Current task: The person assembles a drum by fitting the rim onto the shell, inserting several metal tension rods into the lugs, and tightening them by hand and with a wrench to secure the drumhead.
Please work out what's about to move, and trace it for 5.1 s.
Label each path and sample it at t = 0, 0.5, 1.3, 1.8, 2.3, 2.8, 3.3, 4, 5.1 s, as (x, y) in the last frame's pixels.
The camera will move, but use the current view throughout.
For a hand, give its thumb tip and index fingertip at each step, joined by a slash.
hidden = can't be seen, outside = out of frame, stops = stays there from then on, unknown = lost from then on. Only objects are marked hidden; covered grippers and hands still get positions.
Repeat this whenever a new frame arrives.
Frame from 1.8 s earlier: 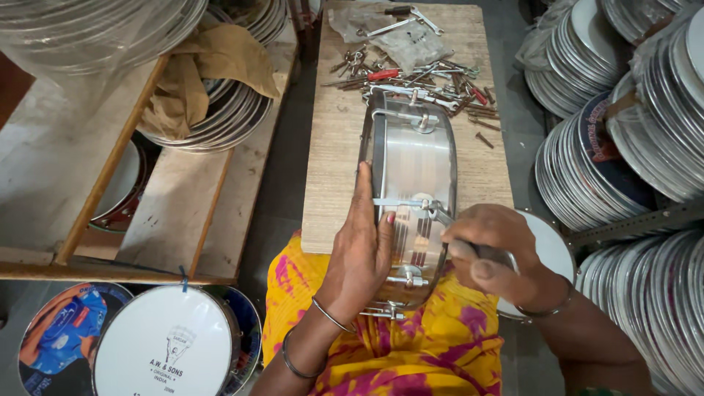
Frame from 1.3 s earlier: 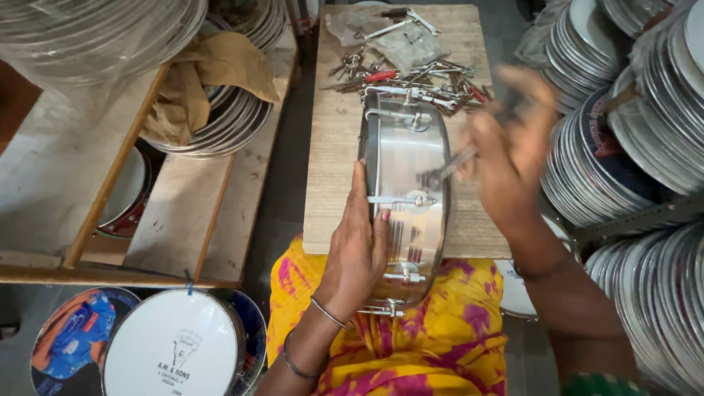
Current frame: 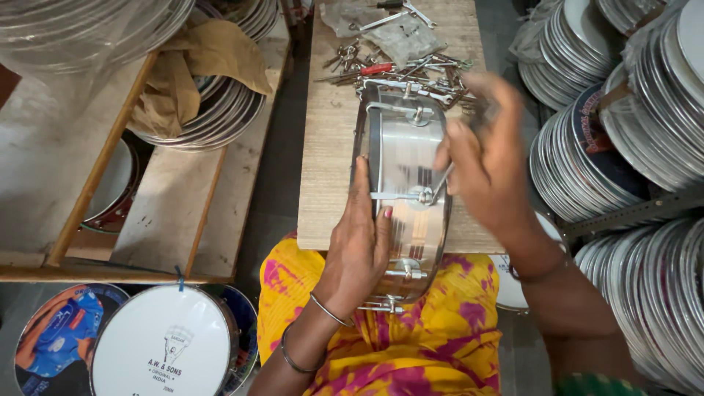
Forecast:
steel drum with black rim: (404, 191) (408, 196) (411, 197) (411, 196) (411, 194) (405, 193) (404, 195) (405, 195) (402, 206)
silver open-end wrench: (456, 160) (481, 204) (483, 221) (451, 147) (479, 174) (491, 149) (457, 158) (477, 180) (480, 221)
left hand: (385, 213)/(356, 160) (385, 215)/(357, 162) (389, 217)/(360, 164) (391, 214)/(361, 161) (391, 217)/(361, 162) (386, 211)/(356, 157) (389, 217)/(360, 164) (389, 220)/(360, 166) (401, 148)/(348, 99)
right hand: (460, 128)/(482, 83) (490, 191)/(528, 166) (491, 199)/(519, 181) (447, 109)/(443, 81) (481, 168)/(497, 127) (496, 119)/(512, 85) (464, 116)/(469, 83) (474, 175)/(501, 143) (477, 186)/(468, 190)

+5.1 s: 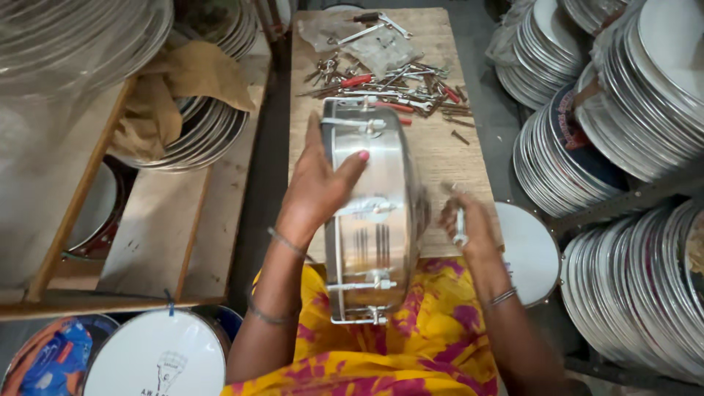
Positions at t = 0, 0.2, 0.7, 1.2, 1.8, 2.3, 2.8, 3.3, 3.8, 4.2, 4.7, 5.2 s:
steel drum with black rim: (372, 209) (362, 217) (370, 234) (394, 209) (385, 196) (368, 188) (372, 194) (373, 195) (373, 193) (365, 195) stops
silver open-end wrench: (459, 220) (431, 244) hidden hidden hidden (498, 155) (486, 180) (475, 178) (427, 205) (404, 154) (423, 200) (406, 156)
left hand: (365, 153)/(313, 110) (345, 172)/(297, 132) (342, 230)/(306, 178) (342, 259)/(304, 197) (335, 225)/(308, 175) (336, 197)/(302, 144) (353, 209)/(322, 187) (354, 216)/(319, 190) (353, 221)/(322, 185) (348, 222)/(313, 190) (348, 223)/(315, 194) (351, 224)/(315, 185)
right hand: (454, 186)/(446, 190) (425, 215)/(420, 219) (398, 198)/(385, 198) (411, 168)/(400, 170) (414, 159)/(406, 161) (510, 124)/(511, 116) (501, 164)/(546, 124) (485, 165)/(535, 131) (419, 204)/(454, 183) (406, 121)/(418, 76) (443, 195)/(457, 188) (409, 128)/(416, 101)

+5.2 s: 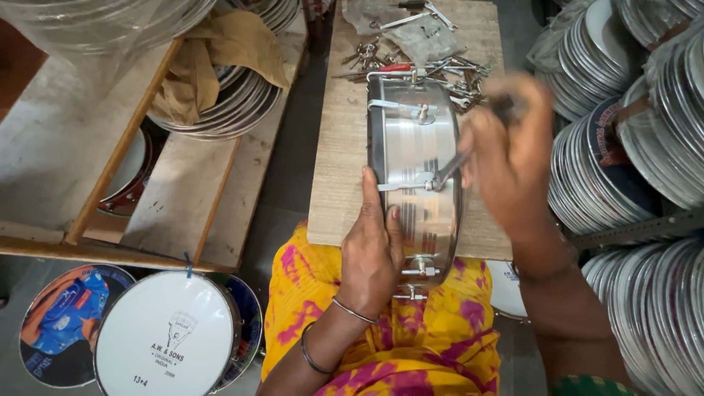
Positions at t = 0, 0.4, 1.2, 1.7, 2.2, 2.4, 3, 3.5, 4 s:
steel drum with black rim: (415, 183) (417, 186) (417, 189) (417, 194) (416, 191) (419, 194) (423, 189) (422, 189) (421, 196)
silver open-end wrench: (468, 148) (500, 213) (502, 212) (471, 138) (470, 170) (460, 143) (477, 161) (489, 238) (493, 141)
left hand: (393, 213)/(361, 170) (393, 218)/(359, 177) (395, 221)/(361, 180) (391, 228)/(359, 186) (389, 225)/(359, 184) (392, 230)/(362, 188) (395, 224)/(366, 182) (393, 226)/(365, 185) (390, 234)/(362, 193)
right hand: (475, 120)/(488, 92) (511, 214)/(499, 200) (528, 235)/(516, 205) (480, 97)/(482, 71) (478, 154)/(492, 127) (465, 100)/(463, 81) (488, 129)/(500, 98) (470, 243)/(458, 230) (500, 105)/(515, 68)

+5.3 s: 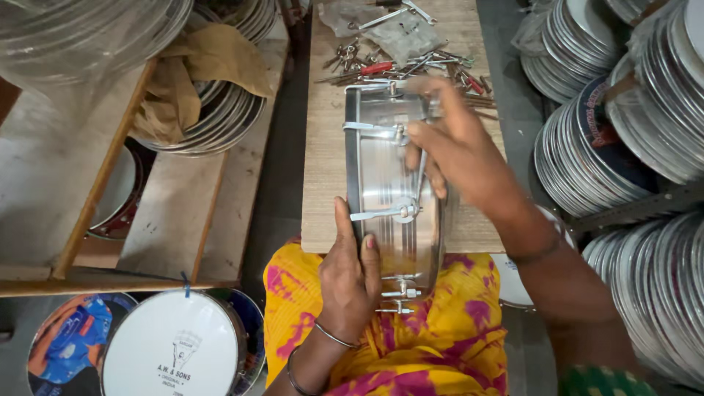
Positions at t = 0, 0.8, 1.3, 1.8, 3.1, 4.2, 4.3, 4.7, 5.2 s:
silver open-end wrench: (424, 163) (422, 160) (450, 234) (415, 135) (462, 171) (436, 211) (437, 192) (416, 144) (434, 191)
left hand: (367, 239)/(335, 200) (364, 243)/(330, 205) (363, 235)/(330, 195) (361, 222)/(326, 184) (359, 219)/(324, 179) (361, 223)/(328, 183) stops
right hand: (428, 120)/(433, 72) (419, 122)/(423, 83) (441, 251)/(420, 239) (403, 104)/(401, 68) (467, 151)/(505, 102) (430, 215)/(441, 197) (443, 182)/(435, 189) (405, 106)/(402, 81) (430, 183)/(451, 152)

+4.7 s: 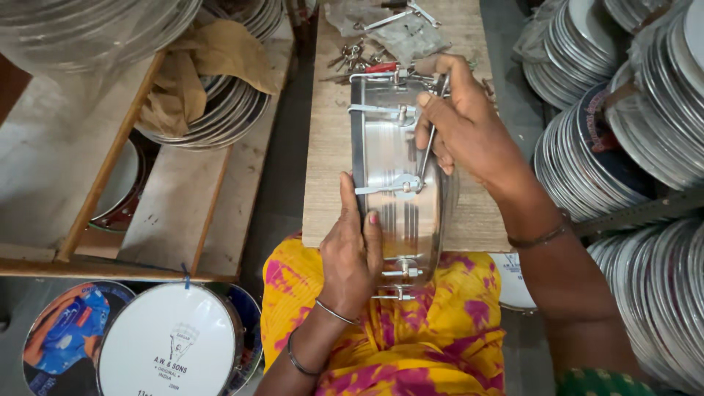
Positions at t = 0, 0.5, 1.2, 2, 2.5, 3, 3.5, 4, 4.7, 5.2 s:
silver open-end wrench: (432, 134) (451, 178) (465, 142) (467, 185) (452, 171) (447, 124) (435, 119) (435, 134) (458, 216) (464, 200)
left hand: (372, 214)/(342, 173) (374, 213)/(343, 172) (375, 218)/(344, 177) (376, 215)/(344, 173) (380, 213)/(343, 172) (375, 199)/(348, 159) (375, 192)/(348, 152) (372, 213)/(348, 174) stops
right hand: (424, 96)/(422, 71) (447, 170)/(471, 138) (460, 100)/(469, 60) (472, 183)/(495, 163) (453, 162)/(475, 129) (447, 103)/(462, 67) (427, 86)/(432, 54) (426, 98)/(425, 71) (443, 224)/(431, 209) (462, 204)/(471, 202)

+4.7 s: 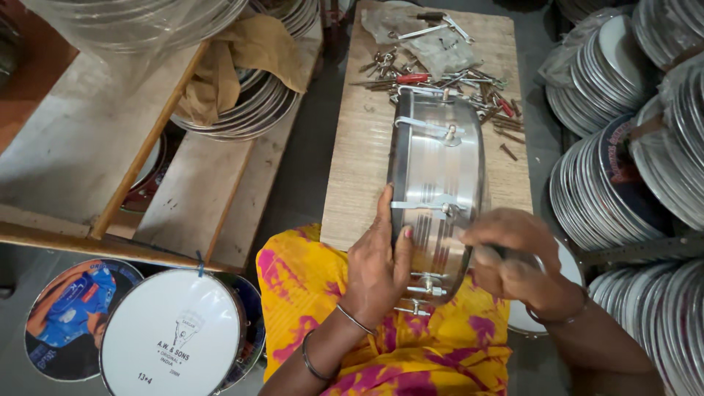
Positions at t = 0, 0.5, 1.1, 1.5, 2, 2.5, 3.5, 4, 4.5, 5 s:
steel drum with black rim: (435, 200) (440, 198) (433, 205) (441, 217) (446, 227) (400, 235) (416, 173) (437, 166) (415, 182) (425, 187)
silver open-end wrench: (497, 244) (500, 228) (481, 177) (571, 173) (495, 229) hidden hidden hidden (546, 184) (518, 173)
left hand: (404, 229)/(383, 185) (408, 232)/(387, 188) (401, 237)/(381, 196) (399, 230)/(374, 187) (417, 179)/(390, 132) (373, 236)/(347, 187) (367, 206)/(339, 158) (393, 190)/(368, 141) (388, 190)/(363, 148) (401, 196)/(374, 154)
right hand: (480, 250)/(470, 234) (496, 231)/(508, 230) (491, 141)/(504, 104) (600, 136)/(650, 87) (498, 199)/(488, 203) (445, 212)/(429, 211) (425, 152)/(421, 156) (447, 176)/(451, 176) (566, 157)/(574, 148) (551, 153)/(581, 143)

